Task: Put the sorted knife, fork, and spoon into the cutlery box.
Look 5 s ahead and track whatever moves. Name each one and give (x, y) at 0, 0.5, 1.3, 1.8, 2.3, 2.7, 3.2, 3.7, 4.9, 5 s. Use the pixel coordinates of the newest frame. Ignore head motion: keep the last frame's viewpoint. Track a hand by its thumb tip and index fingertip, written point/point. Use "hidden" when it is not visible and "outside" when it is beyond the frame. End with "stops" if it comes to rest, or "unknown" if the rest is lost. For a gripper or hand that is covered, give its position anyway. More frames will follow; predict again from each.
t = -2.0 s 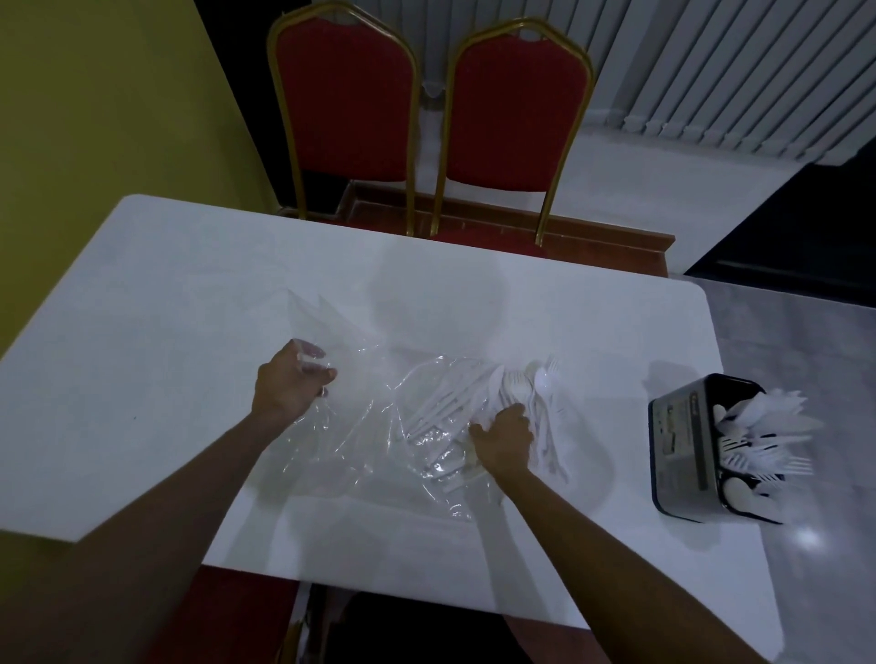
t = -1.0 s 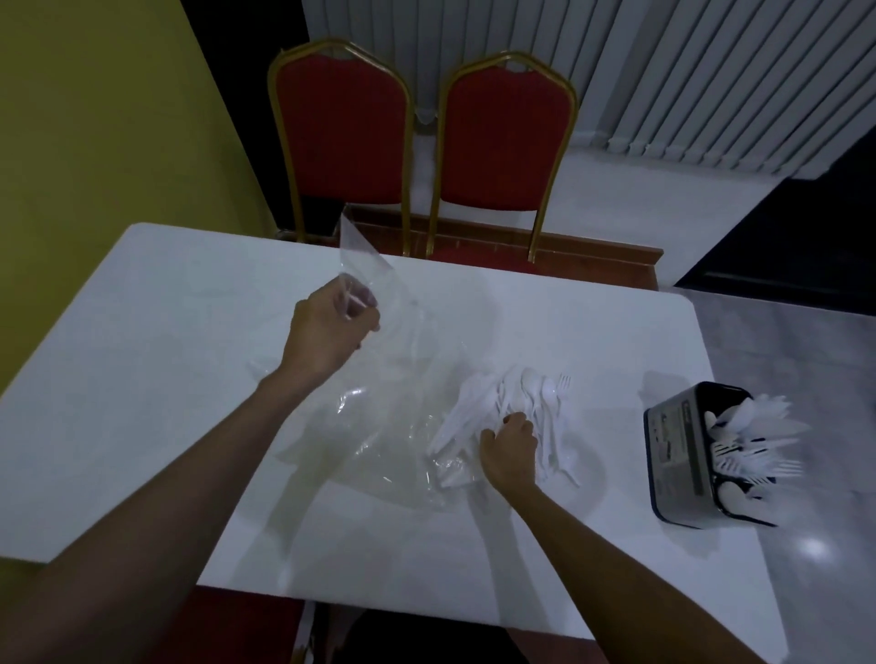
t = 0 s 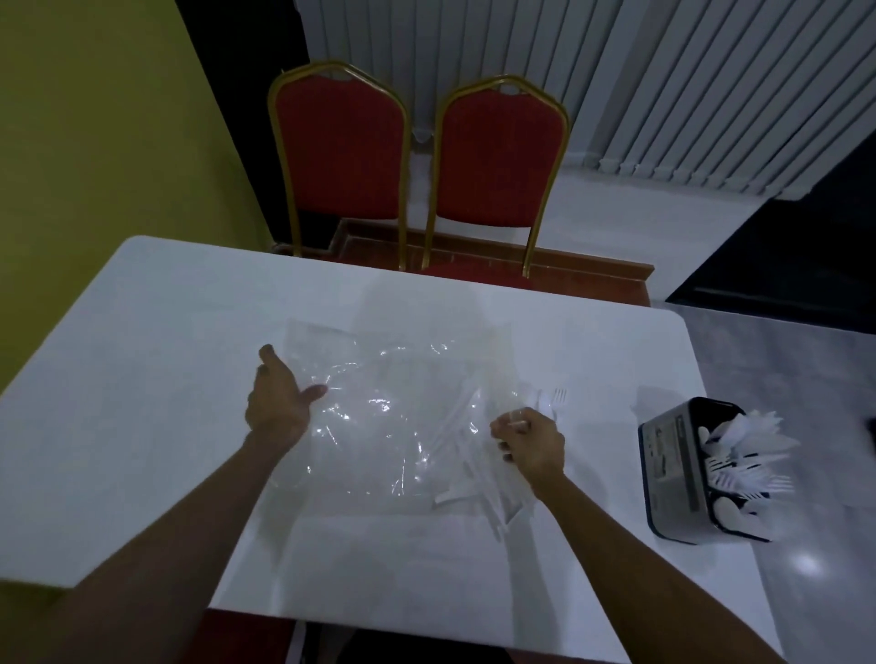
clear plastic bag: (400, 418) (320, 425) (285, 425) stops
bunch of white plastic knives: hidden hidden hidden (455, 419) (448, 431) (445, 437) (447, 430) (434, 437) (476, 400) (515, 370)
bunch of white plastic knives: hidden hidden hidden hidden hidden hidden hidden (512, 417) (548, 410) (594, 394)
left hand: (327, 392)/(280, 361) (316, 470)/(312, 429) (367, 450)/(366, 439) (452, 436)/(437, 434) (448, 460)/(439, 453) (440, 461)/(436, 466) (464, 454)/(436, 448) (438, 458)/(429, 465) (485, 413)/(484, 408) (522, 397)/(521, 389)
right hand: (495, 429)/(500, 429) (401, 439)/(406, 417) (442, 434)/(448, 413) (506, 424)/(521, 418) (495, 438)/(508, 432) (512, 447)/(524, 450) (498, 444)/(510, 437) (515, 420)/(524, 423) (540, 413)/(542, 397) (580, 397)/(584, 381)

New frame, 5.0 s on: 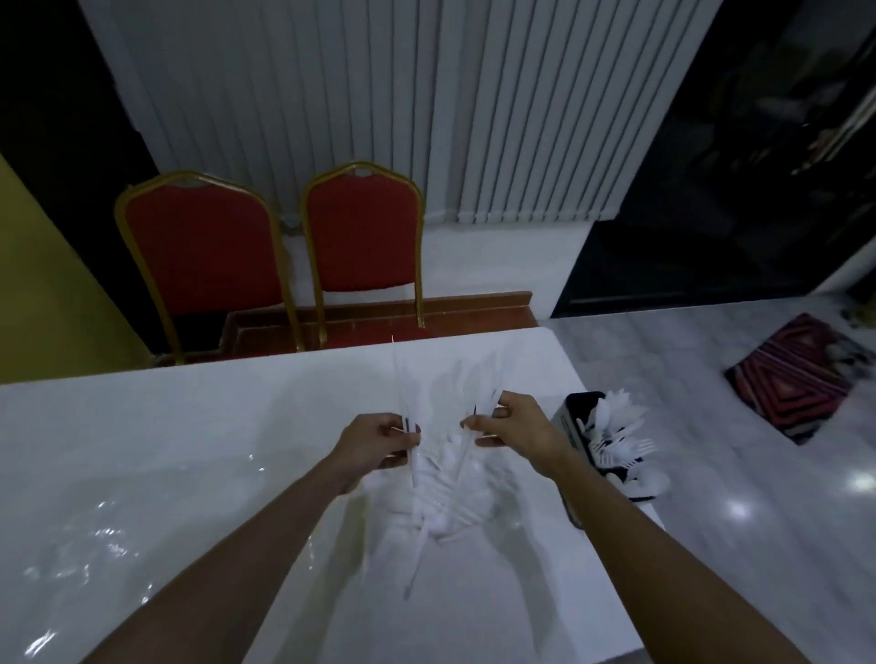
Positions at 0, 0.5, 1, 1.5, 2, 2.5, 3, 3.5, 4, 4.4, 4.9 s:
bunch of white plastic knives: (407, 418) (543, 347) (587, 387) (591, 398) (598, 408) (601, 417) hidden hidden hidden hidden hidden
bunch of white plastic knives: (478, 418) (664, 350) (643, 366) (627, 391) (629, 398) (622, 415) hidden hidden hidden hidden hidden
bunch of white plastic knives: hidden hidden hidden hidden hidden hidden hidden hidden (345, 495) (366, 500) (415, 527)
left hand: (418, 440)/(417, 433) (567, 364)/(562, 362) (597, 414)/(591, 417) (594, 418)/(586, 427) (605, 419)/(602, 411) (596, 410)/(605, 407) (462, 434)/(469, 419) (379, 507)/(368, 532) (354, 523)/(350, 529) (370, 515)/(371, 516) (428, 545)/(418, 549)
right hand: (467, 424)/(467, 409) (652, 354)/(658, 352) (632, 386)/(632, 368) (624, 418)/(625, 405) (622, 415)/(620, 395) (622, 390)/(604, 379) (550, 401)/(536, 385) (446, 494)/(441, 488) (439, 482)/(447, 476) (437, 478)/(452, 472) (447, 473)/(462, 467)

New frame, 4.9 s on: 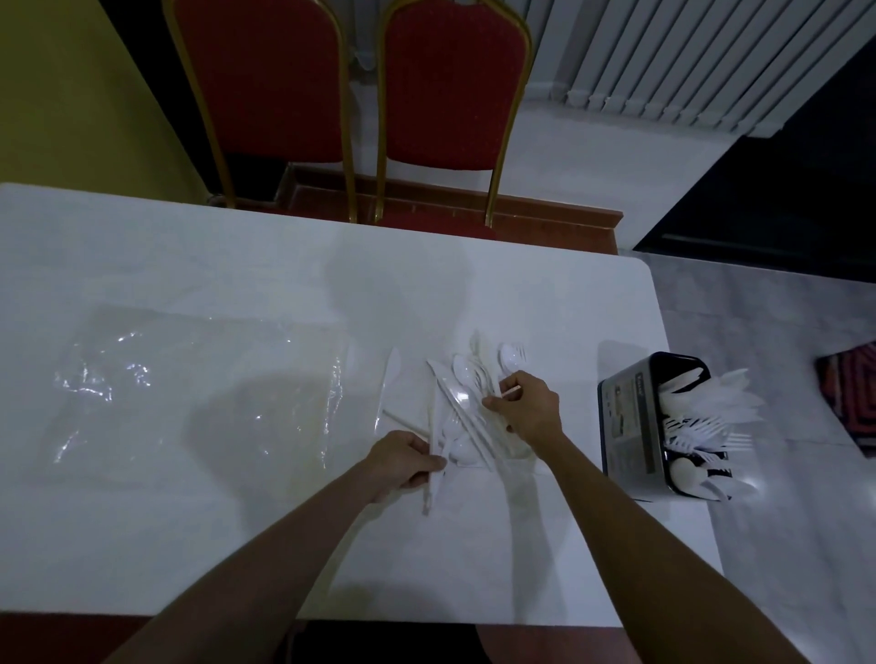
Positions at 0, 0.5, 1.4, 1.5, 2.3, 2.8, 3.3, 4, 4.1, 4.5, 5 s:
bunch of white plastic knives: (435, 445) (381, 390) (371, 421) (372, 419) (624, 292) (664, 322) (660, 318) (494, 405) (491, 406) (483, 393) (654, 327)
thick bunch of white plastic knives: (490, 383) (472, 392) (468, 392) (477, 394) (815, 322) (856, 390) (801, 357) (786, 356) (787, 358) (766, 362) (739, 382)
left hand: (445, 468)/(433, 467) (386, 413)/(383, 413) (380, 442)/(368, 444) (380, 443)/(372, 444) (637, 341)/(630, 331) (685, 364)/(674, 356) (674, 356)/(669, 350) (504, 424)/(495, 416) (500, 424)/(491, 415) (500, 407)/(486, 394) (679, 360)/(682, 355)
right hand: (483, 400)/(502, 398) (476, 423)/(491, 423) (468, 411)/(481, 415) (469, 410)/(476, 408) (762, 341)/(766, 340) (825, 395)/(811, 396) (766, 371)/(773, 367) (749, 369)/(765, 365) (749, 370)/(765, 367) (732, 379)/(743, 374) (722, 399)/(731, 392)

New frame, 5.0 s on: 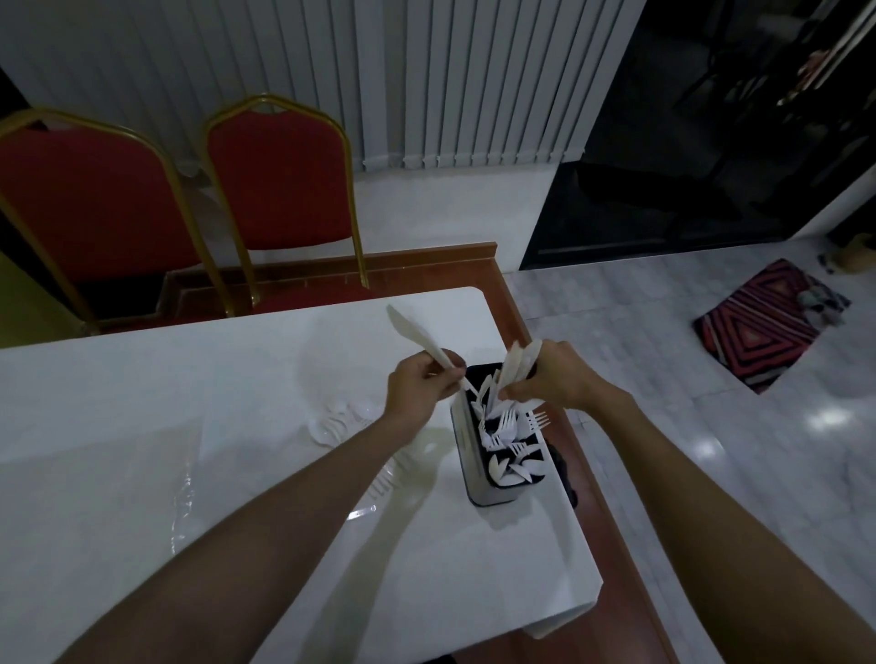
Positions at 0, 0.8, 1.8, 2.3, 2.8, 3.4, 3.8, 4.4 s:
bunch of white plastic knives: (434, 350) (487, 363) (485, 399) hidden hidden hidden hidden hidden
thick bunch of white plastic knives: (513, 376) (510, 388) (501, 399) hidden hidden hidden hidden hidden
white plastic spoon: hidden hidden hidden hidden (281, 504) (222, 469) (209, 460) (209, 460)
left hand: (462, 372)/(462, 368) (486, 384)/(494, 377) (462, 400)/(486, 380) (355, 424)/(372, 402) (262, 513)/(277, 502) (253, 499)/(244, 500) (273, 489)/(260, 476) (287, 460)/(274, 456)
right hand: (504, 395)/(511, 386) (506, 395)/(503, 373) (520, 403)/(503, 347) (452, 385)/(434, 361) (368, 472)/(377, 449) (336, 475)/(346, 454) (340, 446)/(350, 448) (365, 436)/(369, 437)

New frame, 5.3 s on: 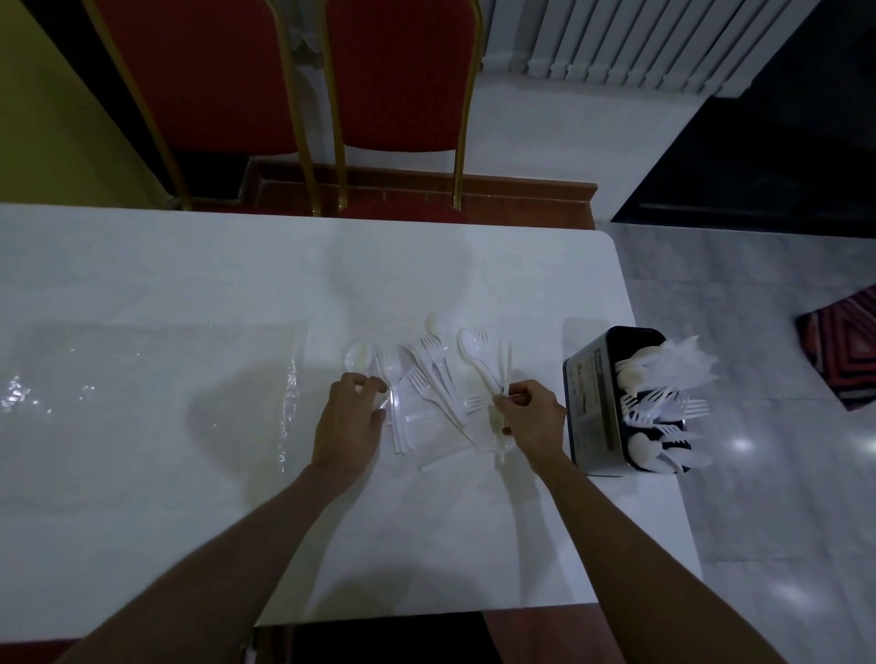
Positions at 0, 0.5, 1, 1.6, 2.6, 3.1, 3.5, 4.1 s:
white plastic knife: hidden hidden hidden (373, 389) (382, 385) (631, 312) (640, 341) (647, 355)
white plastic knife: (505, 390) (500, 391) (491, 383) (495, 380) (533, 344) (762, 330) (683, 357) (670, 360)
left hand: (379, 412)/(385, 392) (415, 430)/(400, 434) (382, 416)/(389, 410) (383, 411)/(378, 412) (390, 386)/(384, 379) (637, 327)/(633, 328) (642, 357)/(632, 354) (643, 363)/(646, 363)
right hand: (498, 398)/(505, 397) (488, 395)/(497, 398) (481, 393)/(488, 395) (488, 389)/(494, 389) (526, 351)/(542, 366) (799, 317)/(782, 328) (679, 366)/(691, 379) (676, 364)/(672, 361)

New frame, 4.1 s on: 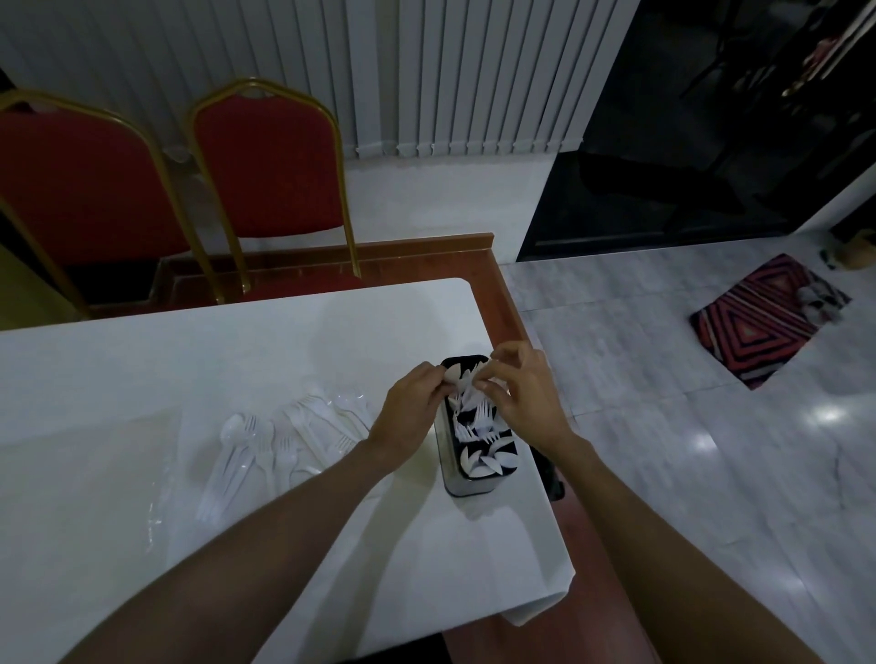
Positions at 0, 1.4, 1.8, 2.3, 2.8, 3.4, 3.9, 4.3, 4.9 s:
white plastic spoon: hidden (222, 457) (196, 457) (202, 450) stops
white plastic spoons: hidden (300, 420) (329, 417) (348, 410) (351, 401) (359, 404) stops
white plastic fork: hidden (273, 483) (273, 483) (273, 483) (273, 483) (273, 483) (261, 486) (247, 481) (237, 488)
bunch of white plastic forks: hidden (303, 431) (303, 431) (303, 431) (303, 431) (303, 431) (309, 426) (331, 428) (315, 441)
left hand: (450, 385)/(455, 384) (230, 482)/(221, 491) (216, 486)/(204, 484) (232, 487)/(220, 472) (235, 483)/(226, 494) (258, 476)/(243, 491) (270, 494)/(258, 509) (269, 489)/(247, 510) (247, 497)/(235, 515)
right hand: (479, 381)/(475, 378) (335, 442)/(344, 436) (356, 432)/(364, 436) (379, 425)/(387, 427) (368, 423)/(381, 416) (349, 419)/(366, 417) (298, 437)/(316, 429) (326, 428)/(339, 426) (310, 447)/(327, 442)

